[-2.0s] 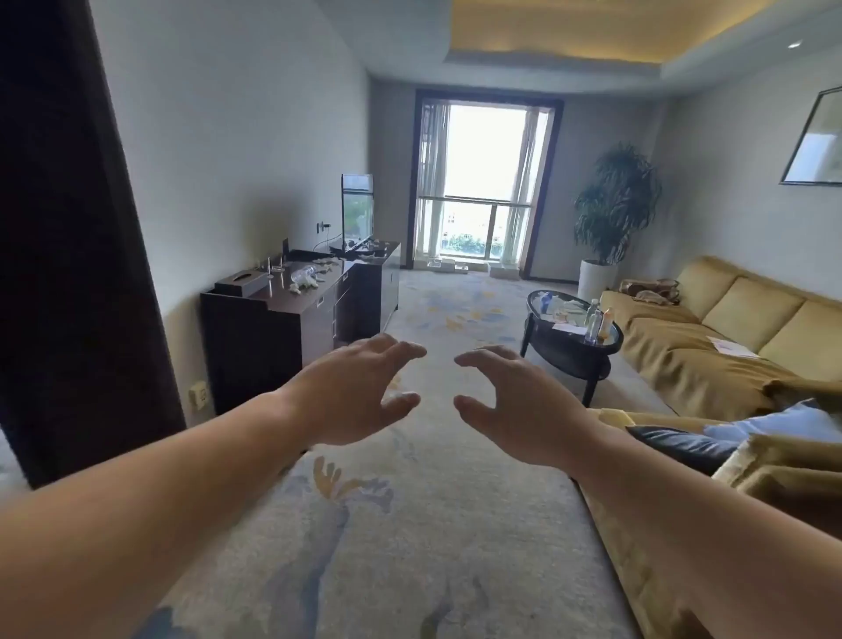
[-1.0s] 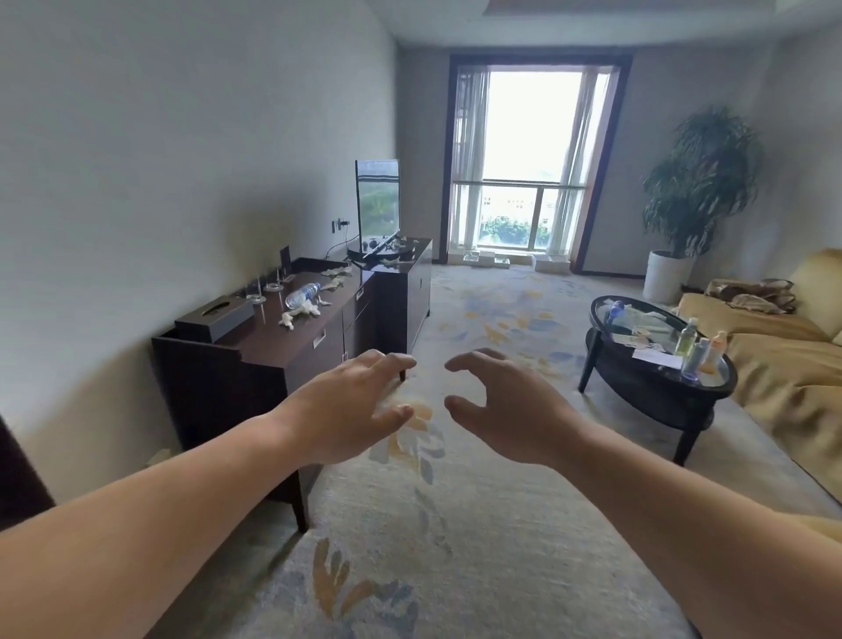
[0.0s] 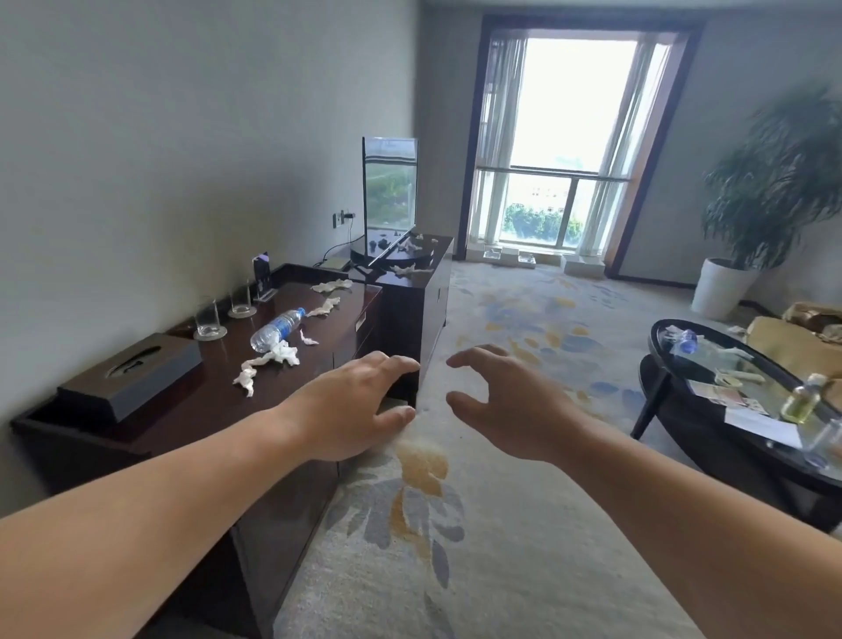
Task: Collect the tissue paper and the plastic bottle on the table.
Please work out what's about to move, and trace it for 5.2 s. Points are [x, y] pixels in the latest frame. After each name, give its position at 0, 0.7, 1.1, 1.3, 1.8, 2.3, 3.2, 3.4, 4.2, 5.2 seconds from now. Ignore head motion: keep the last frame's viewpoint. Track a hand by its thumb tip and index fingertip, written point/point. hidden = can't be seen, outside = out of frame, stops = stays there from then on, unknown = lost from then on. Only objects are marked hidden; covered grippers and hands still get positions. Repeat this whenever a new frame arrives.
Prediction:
twisted white tissue strip: [247, 375] [247, 375] [247, 375] [247, 375] [247, 375] [247, 375] [247, 375] [247, 375] [249, 364] [257, 345]
left hand: [416, 403]/[422, 354] [448, 293]/[449, 270] [428, 263]/[428, 246] [413, 256]/[410, 242] [365, 257]/[355, 247] [292, 275]/[275, 266] [260, 360]/[234, 359] [257, 368]/[232, 368] [244, 379]/[247, 374] [253, 347]/[251, 342]
right hand: [446, 387]/[444, 349] [466, 284]/[461, 270] [442, 251]/[438, 242] [423, 247]/[418, 238] [373, 247]/[362, 241] [312, 269]/[297, 265] [281, 318]/[266, 321] [281, 322]/[266, 325] [278, 329]/[265, 333] [281, 319]/[267, 322]

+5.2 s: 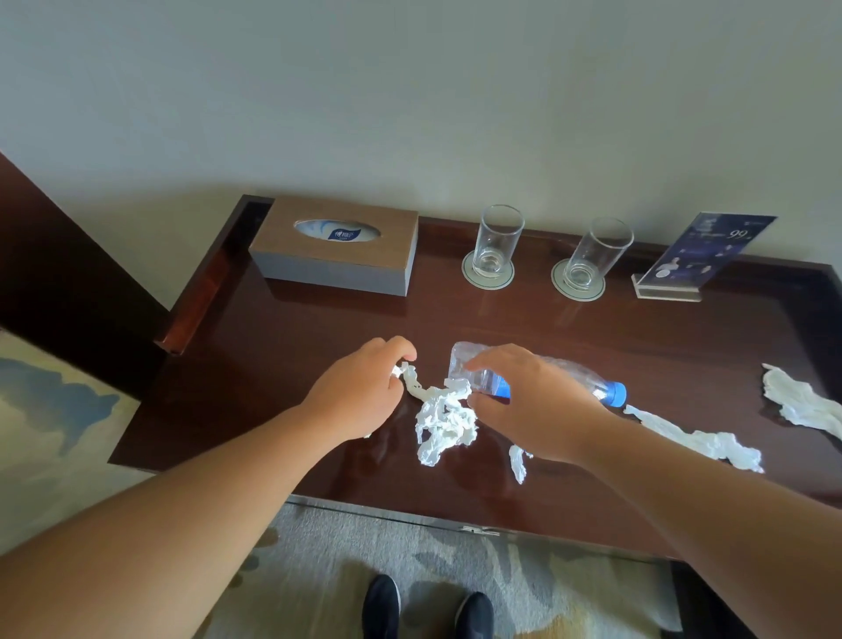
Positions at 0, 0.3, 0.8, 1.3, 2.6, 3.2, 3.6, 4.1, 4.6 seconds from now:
twisted white tissue strip: [405, 373] [412, 388] [420, 396] [415, 367] hidden hidden hidden hidden hidden
crumpled white tissue wad: [443, 422] [443, 422] [443, 422] [443, 422] [452, 422] [450, 403] [453, 398] [476, 408] [462, 385]
left hand: [390, 370]/[411, 356] [398, 386]/[419, 371] [404, 395]/[408, 389] [394, 368]/[400, 360] [431, 418]/[434, 389] [425, 392]/[429, 382] [431, 370]/[442, 364] [477, 367]/[451, 382] [454, 390]/[448, 380]
right hand: [469, 392]/[461, 361] [456, 411]/[448, 383] [469, 410]/[463, 385] [462, 399]/[454, 371] [490, 397]/[483, 369] [497, 400]/[490, 372] [522, 380]/[506, 354] [550, 376]/[531, 350] [553, 382]/[534, 357]

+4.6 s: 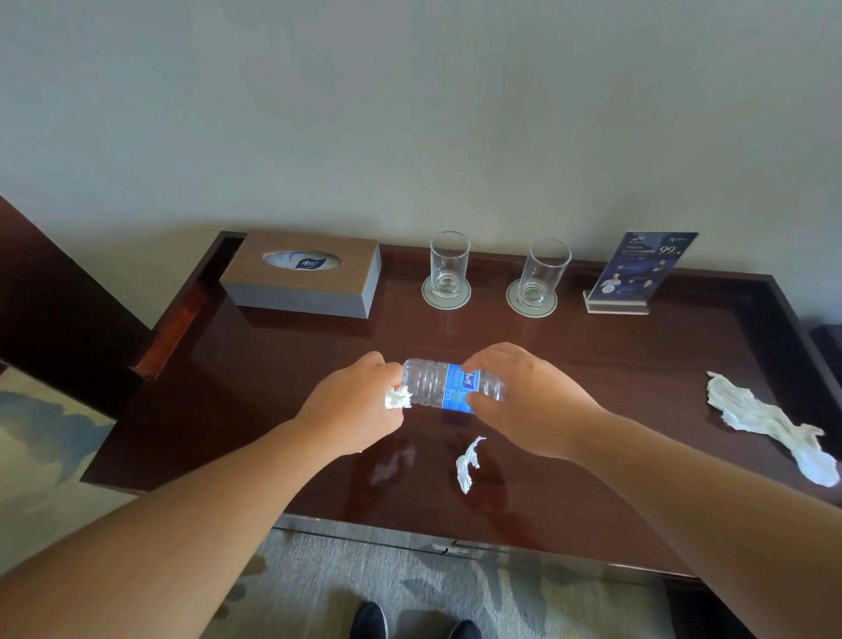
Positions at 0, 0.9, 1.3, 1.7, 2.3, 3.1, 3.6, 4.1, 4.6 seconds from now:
crumpled white tissue wad: [397, 397] [426, 429] [427, 436] [453, 419] [519, 396] [601, 413] [731, 429] [663, 456] [626, 472]
small white tissue scrap: [467, 464] [467, 464] [468, 465] [496, 450] [569, 426] hidden hidden hidden hidden
long ragged white tissue: [638, 449] [638, 449] [638, 449] [638, 449] [638, 449] [638, 449] [638, 449] [638, 449] [609, 435]
left hand: [393, 402]/[384, 392] [444, 424]/[422, 433] [443, 434]/[425, 442] [462, 416]/[438, 425] [531, 388]/[509, 395] [610, 406]/[586, 416] [711, 416]/[692, 429] [638, 445]/[625, 460] [622, 465]/[598, 475]
right hand: [473, 391]/[459, 369] [456, 475]/[450, 442] [464, 466]/[459, 459] [500, 451]/[493, 449] [569, 422]/[546, 423] [666, 471]/[635, 453] [761, 467]/[727, 454] [679, 459]/[649, 459] [641, 460]/[613, 461]

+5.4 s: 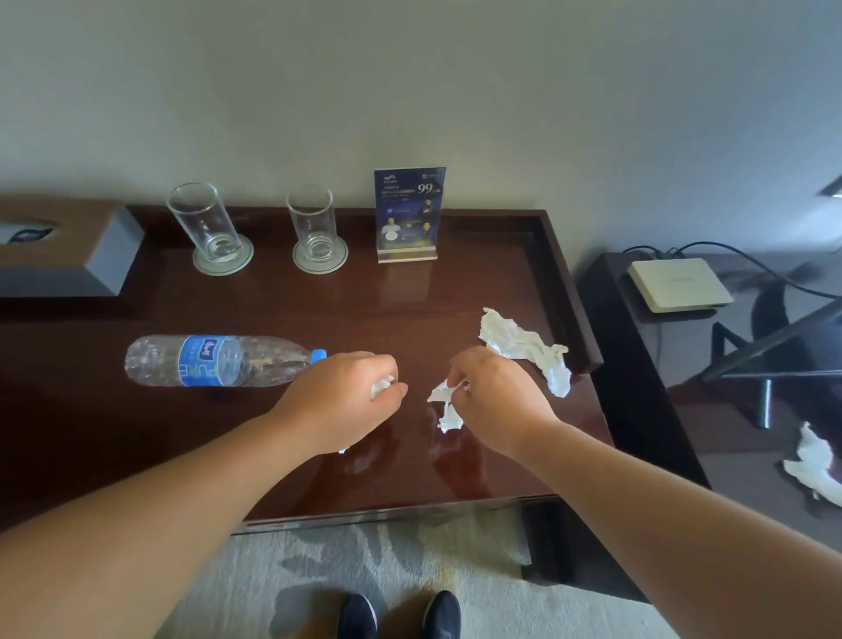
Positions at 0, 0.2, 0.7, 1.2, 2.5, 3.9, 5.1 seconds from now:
crumpled white tissue wad: [382, 386] [403, 380] [425, 374] [449, 367] [424, 340] [289, 288] hidden
wide crumpled white tissue: [526, 347] [526, 347] [526, 347] [503, 333] [489, 368] [347, 339] [259, 420]
left hand: [401, 379]/[379, 393] [425, 375]/[404, 386] [445, 370]/[423, 382] [465, 359]/[447, 373] [445, 334]/[424, 348] [310, 266]/[311, 272] [294, 357]/[283, 348]
right hand: [465, 384]/[451, 387] [480, 387]/[461, 395] [490, 364]/[494, 369] [530, 372]/[495, 319] [488, 330]/[472, 338] [364, 298]/[318, 261] [229, 241]/[219, 280]

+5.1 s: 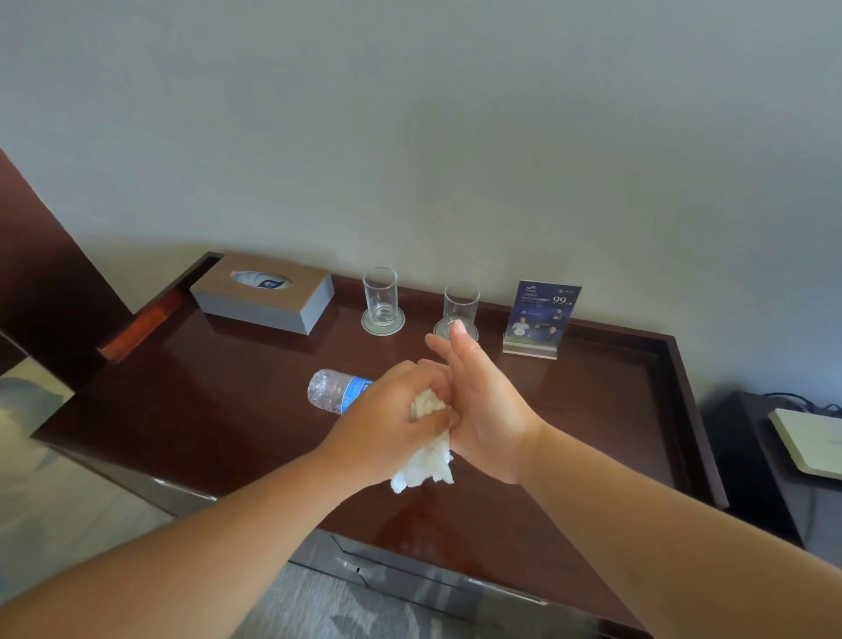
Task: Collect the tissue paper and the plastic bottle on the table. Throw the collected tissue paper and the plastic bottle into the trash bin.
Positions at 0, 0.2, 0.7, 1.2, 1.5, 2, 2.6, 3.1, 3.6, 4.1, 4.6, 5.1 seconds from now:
clear plastic bottle with blue label: [347, 393] [347, 393] [347, 393] [347, 393] [347, 393] [358, 395] [353, 379] [389, 351] [603, 490] outside hidden hidden
wide crumpled white tissue: [425, 451] [381, 443] [300, 419] [313, 416] [307, 418] [269, 421] [266, 410] [321, 383] [468, 489] outside hidden hidden
left hand: [457, 411]/[451, 403] [388, 400]/[391, 398] [308, 377]/[307, 373] [319, 372]/[319, 369] [315, 375]/[315, 371] [285, 386]/[283, 380] [284, 377]/[282, 370] [349, 344]/[345, 336] [515, 440]/[516, 434] outside unknown
right hand: [449, 327]/[414, 344] [411, 334]/[403, 339] [392, 350]/[398, 358] [402, 358]/[401, 361] [381, 372]/[391, 364] [339, 418]/[367, 359] [340, 401]/[367, 362] [362, 355]/[413, 340] [551, 465]/[640, 456] outside unknown

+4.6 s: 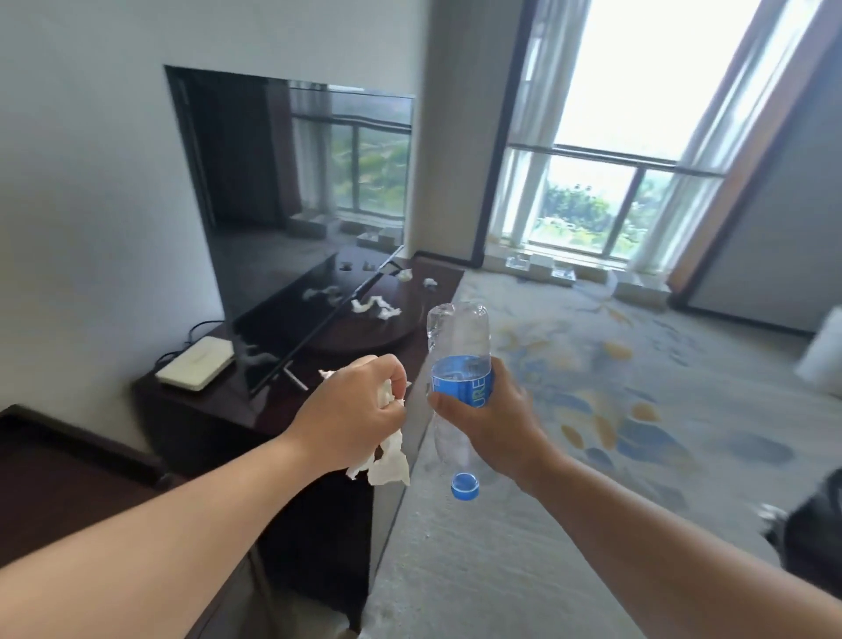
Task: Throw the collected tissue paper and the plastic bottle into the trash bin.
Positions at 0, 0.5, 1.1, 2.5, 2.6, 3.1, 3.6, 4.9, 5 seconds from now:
clear plastic bottle with blue label: [462, 390] [563, 375] [619, 319] [589, 232] [583, 231] [559, 209] [551, 200] [487, 181] [482, 179]
wide crumpled white tissue: [387, 457] [489, 414] [562, 341] [557, 241] [553, 239] [533, 220] [529, 208] [475, 192] [471, 191]
left hand: [394, 402]/[398, 398] [500, 370]/[502, 367] [567, 311]/[573, 307] [557, 229]/[560, 225] [553, 227]/[556, 223] [533, 209]/[535, 206] [529, 199]/[530, 197] [471, 185]/[473, 182] [466, 184]/[468, 181]
right hand: [431, 394]/[458, 368] [536, 367]/[566, 353] [605, 310]/[620, 302] [583, 224]/[586, 226] [577, 223]/[581, 225] [552, 203]/[558, 204] [546, 195]/[549, 196] [483, 179]/[483, 178] [478, 178]/[477, 177]

